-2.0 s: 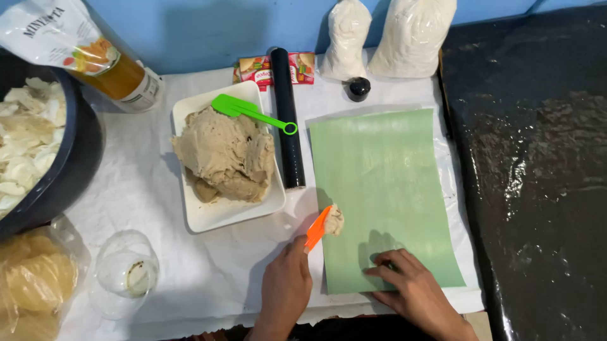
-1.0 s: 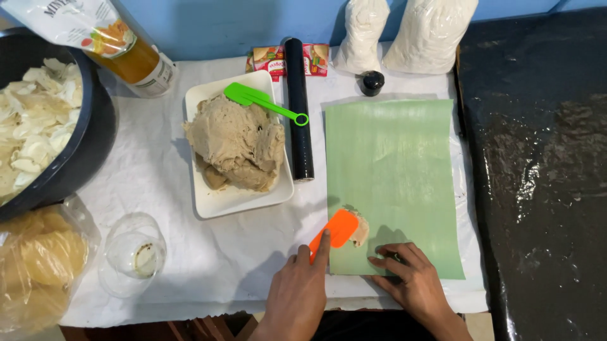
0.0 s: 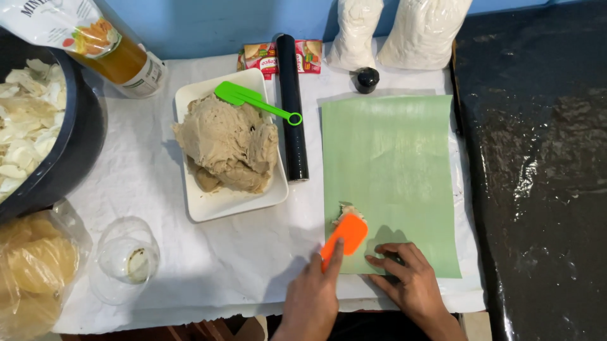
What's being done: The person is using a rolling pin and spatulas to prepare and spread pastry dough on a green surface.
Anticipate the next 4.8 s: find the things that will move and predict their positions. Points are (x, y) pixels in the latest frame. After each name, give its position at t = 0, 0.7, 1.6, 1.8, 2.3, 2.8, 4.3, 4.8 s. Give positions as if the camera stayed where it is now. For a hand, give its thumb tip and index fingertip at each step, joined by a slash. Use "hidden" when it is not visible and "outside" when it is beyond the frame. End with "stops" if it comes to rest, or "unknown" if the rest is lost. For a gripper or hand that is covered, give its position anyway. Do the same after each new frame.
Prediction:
orange spatula: (340, 244) (239, 159) (215, 180) stops
black rolling pin: (292, 107) (292, 107) (313, 118) (316, 136) (298, 128) (345, 197) (348, 236) (351, 211)
piece of dough: (348, 215) (356, 232) (356, 232) (356, 232) (356, 232) (356, 232) (356, 232) (349, 234)
left hand: (327, 285)/(336, 240) (244, 192)/(235, 162) (330, 139)/(302, 131) (336, 162)/(326, 157) (322, 164)/(298, 151) (326, 237)/(304, 207) (322, 252)/(325, 231) (334, 202)/(317, 173)
right hand: (371, 278)/(370, 256) (373, 276)/(373, 255) (375, 274)/(375, 255) (374, 274)/(374, 253) (370, 273)/(369, 250) (374, 285)/(374, 263) (391, 251)/(393, 221) (382, 195)/(386, 165)

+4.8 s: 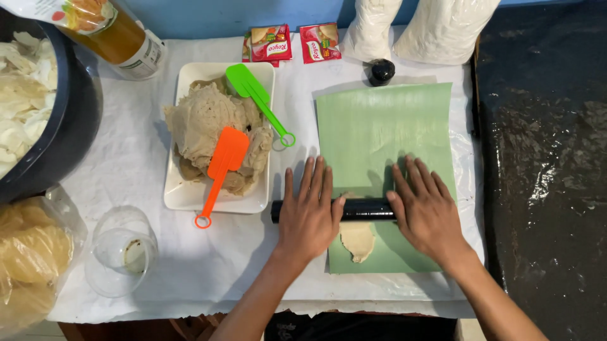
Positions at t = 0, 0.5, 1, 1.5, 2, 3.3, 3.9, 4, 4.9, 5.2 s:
black rolling pin: (358, 209) (357, 186) (364, 236) (361, 207) (366, 245) (364, 204) (359, 177) (359, 174) (363, 176) (365, 165)
green sheet: (388, 178) (388, 178) (388, 178) (388, 178) (388, 178) (388, 178) (388, 178) (388, 178) (388, 178) (392, 193)
piece of dough: (357, 234) (355, 228) (353, 217) (354, 228) (352, 218) (357, 238) (352, 227) stops
left hand: (342, 199)/(326, 169) (341, 204)/(335, 172) (346, 252)/(337, 220) (342, 188)/(324, 155) (334, 257)/(335, 232) (346, 199)/(329, 168) (342, 194)/(331, 165) (341, 193)/(329, 165) (341, 157)/(324, 131) (345, 183)/(337, 157)
right hand: (392, 194)/(398, 164) (399, 137)/(400, 130) (384, 242)/(391, 213) (381, 182)/(395, 148) (395, 262)/(395, 226) (378, 184)/(385, 148) (393, 113)/(398, 97) (394, 117)/(394, 109) (375, 141)/(385, 102) (391, 109)/(389, 96)

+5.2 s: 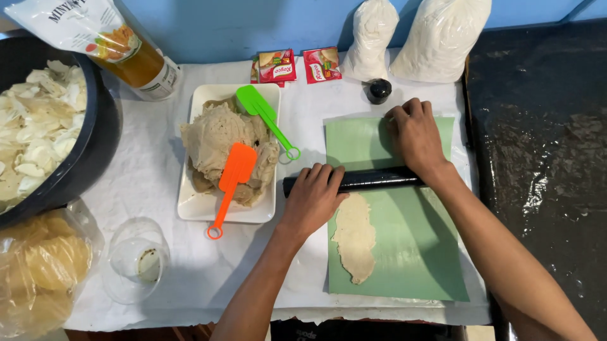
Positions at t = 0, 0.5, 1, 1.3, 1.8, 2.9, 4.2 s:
black rolling pin: (367, 179) (367, 186) (371, 224) (370, 230) (369, 243) (350, 221) (360, 224)
green sheet: (394, 206) (390, 185) stops
piece of dough: (355, 235) (355, 235) (353, 207) (352, 208) (351, 208) (363, 228) (356, 207)
left hand: (349, 196)/(340, 171) (352, 196)/(343, 172) (341, 241)/(337, 206) (344, 225)/(335, 205) (344, 246)/(330, 210) (313, 267)/(295, 245) (320, 270)/(306, 246)
right hand: (391, 126)/(390, 115) (381, 147)/(398, 118) (385, 232)/(408, 196) (388, 222)/(405, 193) (383, 238)/(406, 203) (393, 279)/(395, 269) (374, 263)/(370, 252)

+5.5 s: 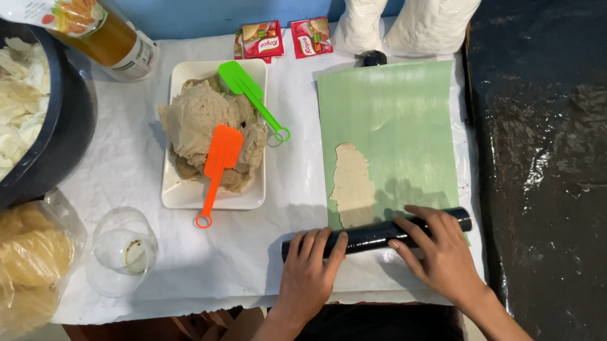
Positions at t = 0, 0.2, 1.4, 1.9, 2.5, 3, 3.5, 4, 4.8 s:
black rolling pin: (377, 237) (375, 233) (378, 239) (372, 198) (373, 230) (378, 235) (374, 196) (376, 217) (371, 184)
green sheet: (391, 154) (391, 154) (391, 154) (391, 154) (392, 153) (400, 173) stops
piece of dough: (353, 189) (353, 189) (353, 189) (358, 185) (354, 197) (354, 197) (358, 212) (358, 202) (358, 208)
left hand: (335, 260)/(341, 234) (334, 255)/(341, 225) (331, 255)/(338, 233) (347, 173)/(332, 137) (337, 246)/(334, 217) (345, 252)/(340, 229) (348, 178)/(332, 145) (343, 233)/(335, 210) (348, 181)/(330, 147)
right hand: (393, 244)/(399, 216) (389, 239)/(393, 204) (400, 258)/(402, 221) (393, 169)/(405, 135) (398, 266)/(397, 250) (402, 263)/(401, 240) (388, 173)/(396, 139) (384, 228)/(401, 183) (376, 176)/(392, 135)

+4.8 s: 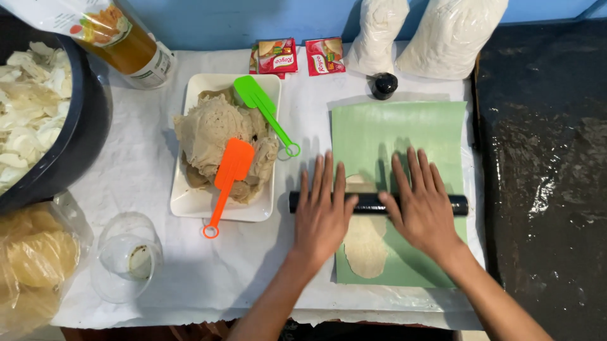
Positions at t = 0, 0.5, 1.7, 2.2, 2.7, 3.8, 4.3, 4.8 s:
orange spatula: (229, 180) (231, 172) (261, 172) (266, 168) (267, 172) (379, 257) (397, 252) (382, 260)
black rolling pin: (377, 204) (383, 200) (392, 208) stops
piece of dough: hidden hidden hidden hidden (274, 150) (392, 234) (404, 251) (400, 248)
left hand: (355, 199)/(338, 165) (230, 203)/(215, 199) (269, 190)/(261, 187) (272, 186)/(273, 199) (270, 180)/(276, 199) (373, 287)/(372, 277) (351, 270)/(373, 247) (339, 266)/(377, 250)
right hand: (383, 196)/(400, 157) (341, 202)/(353, 168) (289, 164)/(290, 150) (292, 163)/(287, 149) (292, 163)/(286, 144) (446, 265)/(454, 245) (435, 275)/(437, 260) (443, 277)/(445, 264)

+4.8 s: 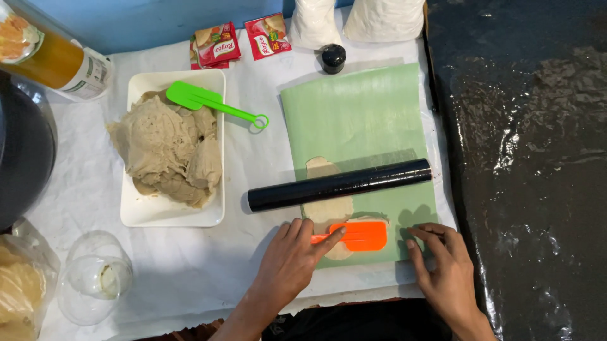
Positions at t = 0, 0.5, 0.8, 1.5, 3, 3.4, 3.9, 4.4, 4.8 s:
orange spatula: (343, 238) (346, 241) (348, 229) (354, 228) (176, 177) stops
black rolling pin: (340, 185) (340, 185) (340, 185) (340, 185) (319, 176) (341, 236) (345, 236) (339, 201) (334, 197)
piece of dough: (367, 222) (370, 220) (369, 237) (367, 236) (351, 223) (350, 223) stops
left hand: (306, 249)/(341, 228) (307, 256)/(341, 229) (308, 256)/(342, 221) (312, 252)/(345, 222) (308, 193)/(303, 168) (327, 255)/(320, 225) (336, 249)/(320, 214) (329, 179)/(308, 146) (320, 213)/(316, 181)
right hand: (410, 244)/(412, 231) (408, 242)/(424, 216) (397, 260)/(414, 229) (388, 260)/(410, 233) (377, 258)/(391, 235) (404, 242)/(412, 225) (370, 232)/(377, 195) (368, 155)/(383, 123) (378, 162)/(381, 151)

